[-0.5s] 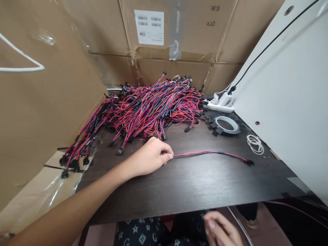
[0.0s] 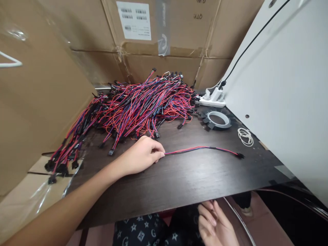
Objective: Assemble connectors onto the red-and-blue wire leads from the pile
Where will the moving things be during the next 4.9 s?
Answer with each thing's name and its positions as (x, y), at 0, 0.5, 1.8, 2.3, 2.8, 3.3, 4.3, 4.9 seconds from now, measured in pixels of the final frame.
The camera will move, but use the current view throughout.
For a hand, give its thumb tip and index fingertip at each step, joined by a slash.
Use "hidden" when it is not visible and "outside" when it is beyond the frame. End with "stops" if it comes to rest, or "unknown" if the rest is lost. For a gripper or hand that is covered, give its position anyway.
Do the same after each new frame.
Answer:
red-and-blue wire lead with black connectors: (191, 149) (190, 150) hidden hidden (179, 153) (178, 152) (177, 152) (176, 151)
small piece of black tape: hidden hidden (164, 153) (163, 153) (164, 151) (163, 150) (162, 148) (162, 146)
left hand: (164, 154)/(164, 161) (163, 155)/(164, 163) (158, 157)/(158, 165) (157, 155)/(158, 163) (159, 154)/(161, 161) (160, 152)/(163, 158) (158, 150)/(160, 157) (158, 149)/(161, 156)

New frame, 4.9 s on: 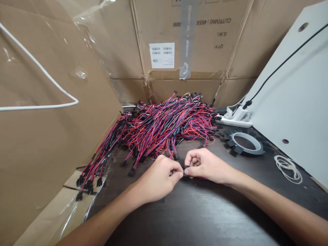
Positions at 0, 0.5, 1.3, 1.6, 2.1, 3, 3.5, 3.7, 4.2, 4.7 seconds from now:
red-and-blue wire lead with black connectors: (202, 178) (203, 178) (188, 166) (187, 166) (200, 164) stops
small piece of black tape: (186, 171) (185, 170) (183, 164) (183, 163) (183, 163) (185, 167) (184, 171) (186, 173) (186, 174) (187, 175)
left hand: (181, 174)/(184, 182) (181, 173)/(184, 181) (176, 167)/(181, 174) (176, 166)/(181, 175) (178, 167)/(182, 175) (180, 167)/(187, 171) (180, 169)/(184, 179) (181, 171)/(183, 180) (181, 172)/(180, 180) (182, 174)/(182, 181)
right hand: (186, 174)/(188, 170) (186, 174)/(182, 162) (189, 167)/(185, 161) (191, 168)/(183, 162) (193, 167)/(189, 169) (191, 168)/(192, 173) (192, 169)/(191, 174) (192, 170)/(190, 175) (191, 170)/(187, 176) (193, 171)/(189, 178)

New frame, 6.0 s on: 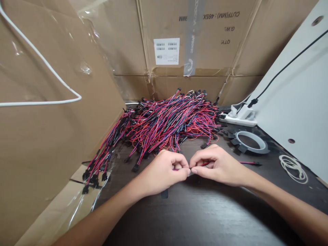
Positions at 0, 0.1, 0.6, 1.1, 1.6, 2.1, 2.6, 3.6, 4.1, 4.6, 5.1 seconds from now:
red-and-blue wire lead with black connectors: (206, 163) (206, 163) (205, 166) (207, 165) (234, 160) (231, 157) (241, 169) (252, 185) (266, 192) (200, 169) (200, 170)
small piece of black tape: (191, 172) (191, 171) (191, 173) (191, 174) (190, 175) (190, 172) (187, 170) (186, 167) (186, 166) (185, 164) (183, 167)
left hand: (189, 171)/(187, 177) (190, 172)/(187, 177) (187, 172)/(187, 179) (188, 174)/(187, 179) (190, 174)/(187, 177) (191, 169)/(184, 172) (192, 169)/(183, 173) (183, 171)/(187, 179) (185, 166)/(185, 177) (186, 164)/(183, 174) (182, 164)/(180, 175)
right hand: (193, 169)/(193, 174) (193, 169)/(193, 173) (194, 171)/(193, 175) (194, 172)/(196, 178) (194, 171)/(196, 177) (197, 169)/(190, 169) (193, 170)/(188, 176) (187, 167)/(191, 170) (186, 164)/(189, 167) (185, 169)/(188, 167) (186, 169)/(185, 174)

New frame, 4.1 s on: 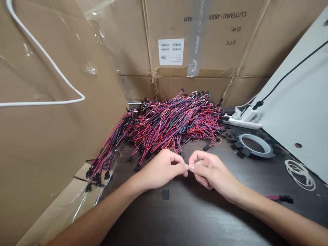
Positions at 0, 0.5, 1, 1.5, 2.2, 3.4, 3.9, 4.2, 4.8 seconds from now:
red-and-blue wire lead with black connectors: (271, 197) (202, 171) (202, 173) (203, 170) (205, 171) (234, 163) (234, 167) (201, 169) (206, 170)
small piece of black tape: (188, 167) (187, 166) (185, 169) (188, 165) (192, 169) (190, 176) (193, 174) (194, 170) (191, 171)
left hand: (187, 168)/(187, 179) (188, 166)/(185, 176) (184, 165)/(182, 177) (186, 163)/(183, 164) (190, 168)/(187, 176) (200, 172)/(188, 180) (193, 176)/(190, 181) (191, 173)/(189, 179) (193, 166)/(183, 176)
right hand: (188, 165)/(191, 169) (187, 171)/(190, 169) (188, 171)/(186, 175) (190, 168)/(189, 173) (197, 172)/(193, 176) (199, 175)/(194, 182) (193, 168)/(198, 173) (195, 159)/(199, 166) (192, 173)/(193, 174)

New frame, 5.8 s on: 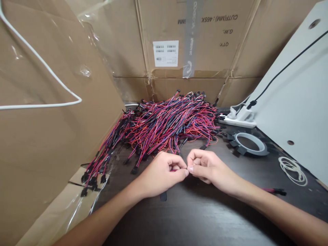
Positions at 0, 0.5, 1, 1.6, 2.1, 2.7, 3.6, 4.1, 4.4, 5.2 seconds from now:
red-and-blue wire lead with black connectors: (268, 191) (272, 194) (227, 164) (223, 162) (224, 162) (225, 163) (234, 171) (192, 169) (193, 167) (192, 173)
left hand: (188, 173)/(186, 179) (187, 171)/(185, 180) (189, 178)/(184, 185) (182, 174)/(180, 183) (182, 179)/(178, 183) (183, 177)/(178, 184) (182, 177)/(178, 186) (181, 171)/(181, 178) (179, 171)/(175, 180) (178, 161)/(173, 177)
right hand: (186, 170)/(192, 169) (187, 171)/(190, 173) (190, 175)/(189, 181) (188, 174)/(190, 179) (188, 176)/(188, 180) (190, 176)/(192, 184) (186, 174)/(197, 186) (192, 169)/(186, 174) (198, 168)/(189, 171) (209, 163)/(210, 183)

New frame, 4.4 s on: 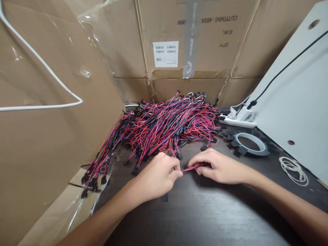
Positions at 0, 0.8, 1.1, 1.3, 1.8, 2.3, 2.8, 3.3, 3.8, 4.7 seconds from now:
red-and-blue wire lead with black connectors: (194, 167) (193, 173) (192, 174) (191, 173) (192, 176) (190, 167) (184, 164) (174, 149) (153, 168) (84, 169)
left hand: (180, 172)/(176, 181) (179, 161)/(174, 178) (172, 182)/(172, 183) (172, 181)/(168, 182) (173, 184)/(170, 187) (171, 175)/(169, 183) (156, 178)/(175, 153) (130, 166)/(137, 140) (108, 98)/(111, 121) (117, 111)/(121, 108)
right hand: (199, 169)/(190, 171) (210, 164)/(212, 183) (215, 174)/(218, 185) (217, 177)/(220, 182) (215, 174)/(220, 176) (209, 166)/(216, 171) (207, 166)/(213, 172) (197, 169)/(199, 175) (189, 196)/(187, 191) (191, 191)/(188, 190)

